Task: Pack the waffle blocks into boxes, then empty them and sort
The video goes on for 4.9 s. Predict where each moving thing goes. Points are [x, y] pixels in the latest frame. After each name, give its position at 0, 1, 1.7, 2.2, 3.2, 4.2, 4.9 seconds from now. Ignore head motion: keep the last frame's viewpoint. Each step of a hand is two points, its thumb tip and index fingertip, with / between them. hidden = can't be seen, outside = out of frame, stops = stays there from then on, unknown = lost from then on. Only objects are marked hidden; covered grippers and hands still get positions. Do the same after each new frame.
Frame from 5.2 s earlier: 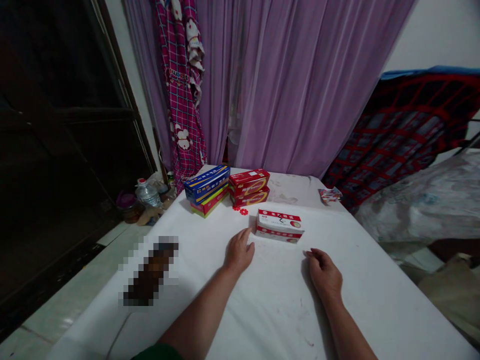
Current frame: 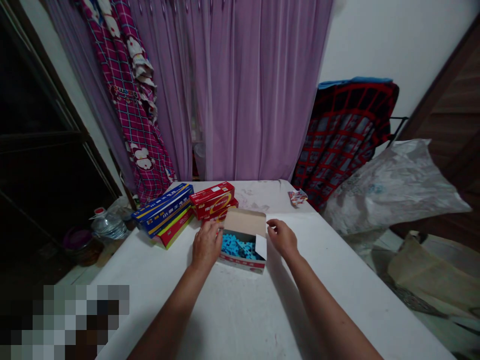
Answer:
white and red cardboard box: [243, 246] [242, 248] [243, 254] [248, 241] [260, 223] [255, 189] [255, 189]
bunch of blue waffle blocks: [240, 247] [240, 247] [242, 252] [247, 259] [246, 280] [246, 280] [240, 270]
left hand: [219, 232]/[223, 227] [220, 240]/[228, 228] [224, 236]/[227, 236] [224, 241]/[225, 244] [239, 221]/[238, 221] [232, 232]/[231, 223] [233, 271]/[233, 252]
right hand: [268, 228]/[265, 224] [272, 244]/[264, 234] [259, 241]/[258, 249] [270, 254]/[265, 246] [279, 235]/[280, 226] [286, 197]/[283, 199] [256, 273]/[254, 256]

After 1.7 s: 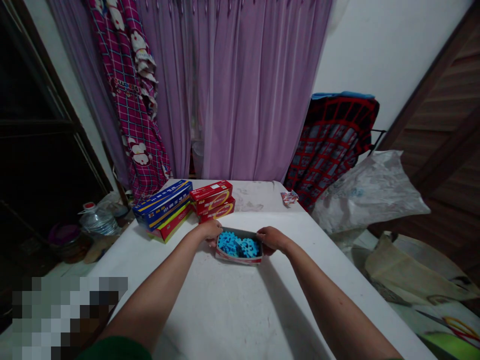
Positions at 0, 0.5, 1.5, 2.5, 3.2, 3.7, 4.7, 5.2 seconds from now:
white and red cardboard box: [239, 248] [244, 236] [256, 220] [251, 188] stops
red cardboard box: [211, 193] [211, 193] [211, 193] [211, 193] [211, 193] [211, 193] [218, 196] [259, 247]
bunch of blue waffle blocks: [239, 246] [242, 253] [240, 274] [240, 274] [235, 264] [229, 262] [239, 281] [239, 281]
left hand: [222, 231]/[225, 232] [222, 235]/[223, 238] [237, 217]/[236, 217] [229, 227]/[229, 220] [230, 264]/[230, 246] [212, 246]/[213, 237] [208, 202]/[207, 184] [245, 252]/[248, 228]
right hand: [254, 236]/[254, 243] [264, 247]/[260, 240] [273, 230]/[274, 222] [279, 197]/[276, 199] [251, 265]/[250, 250] [252, 244]/[249, 238] [279, 257]/[273, 254] [284, 253]/[279, 238]

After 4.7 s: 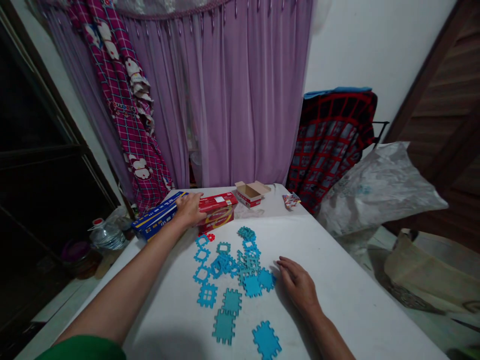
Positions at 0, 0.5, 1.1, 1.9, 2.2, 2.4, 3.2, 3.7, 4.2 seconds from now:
red cardboard box: [215, 206] [259, 257] [258, 259] [259, 262] [260, 263] [260, 261] [257, 257] [256, 257] [256, 263]
left hand: [205, 213]/[203, 195] [244, 264]/[247, 238] [241, 261]/[242, 241] [229, 256]/[229, 240] [229, 254]/[231, 252] [236, 250]/[234, 236] [225, 239]/[233, 227] [227, 242]/[234, 236] [229, 247]/[230, 244]
right hand: [281, 267]/[275, 263] [284, 263]/[279, 247] [281, 262]/[275, 246] [299, 262]/[296, 251] [297, 261]/[290, 258] [290, 256]/[285, 244] [292, 250]/[283, 238] [286, 248]/[278, 239] [281, 250]/[276, 248]

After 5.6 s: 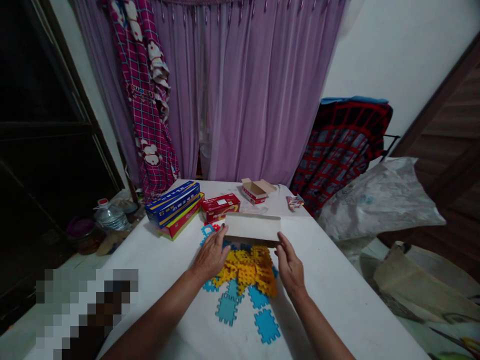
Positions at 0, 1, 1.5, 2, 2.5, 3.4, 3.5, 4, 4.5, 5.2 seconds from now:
red cardboard box: [251, 231] [281, 217] [280, 209] [279, 201] stops
red cardboard box: [221, 207] [221, 207] [221, 207] [222, 207] [234, 228] stops
left hand: [225, 247]/[227, 228] [237, 231]/[235, 216] [215, 223]/[213, 210] [217, 215]/[213, 199] [224, 238]/[225, 215] [228, 230]/[225, 221] [228, 230]/[226, 220] [227, 235]/[228, 220] [226, 231]/[229, 218] [217, 225]/[211, 218]
right hand: [278, 248]/[277, 235] [303, 221]/[301, 225] unknown

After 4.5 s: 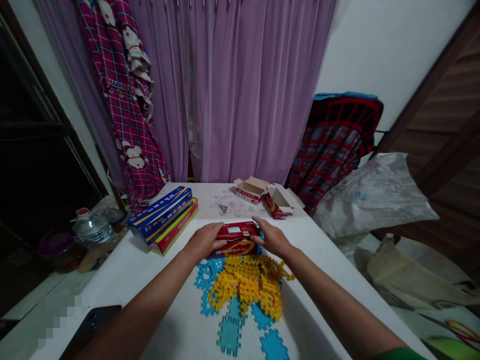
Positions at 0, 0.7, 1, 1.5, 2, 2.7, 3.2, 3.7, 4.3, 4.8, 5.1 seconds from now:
red cardboard box: [235, 239] [233, 239] [232, 236] [230, 235] stops
left hand: [224, 242]/[226, 226] [213, 235]/[206, 228] [217, 234]/[209, 229] [210, 232]/[208, 215] [203, 234]/[205, 232] [202, 231]/[205, 218] [203, 238]/[209, 208] [204, 231]/[203, 222] [206, 233]/[205, 211] [204, 234]/[207, 211] [203, 236]/[204, 210]
right hand: [252, 237]/[250, 222] [256, 230]/[254, 238] [253, 227]/[254, 217] [253, 226]/[251, 227] [256, 228]/[252, 227] [246, 224]/[243, 220] [248, 231]/[239, 210] [244, 214]/[244, 207] [245, 207]/[245, 216] [244, 208]/[240, 217] [245, 208]/[241, 219]

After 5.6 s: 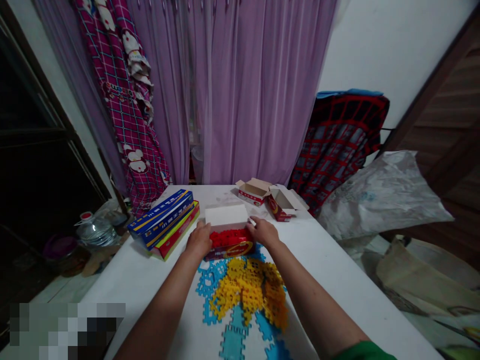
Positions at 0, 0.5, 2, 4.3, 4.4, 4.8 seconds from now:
red cardboard box: [229, 237] [229, 242] [240, 237] [261, 185] stops
blue cardboard box: [161, 216] [161, 216] [161, 216] [170, 209] [168, 212] [194, 216]
bunch of red waffle blocks: [229, 238] [228, 239] [240, 255] [226, 251] stops
left hand: [206, 240]/[211, 227] [210, 235]/[210, 230] [218, 242]/[218, 246] [164, 224]/[151, 206] [159, 228]/[146, 208] [178, 234]/[170, 207]
right hand: [250, 224]/[252, 217] [249, 233]/[245, 225] [261, 242]/[258, 238] [276, 199]/[277, 202] unknown

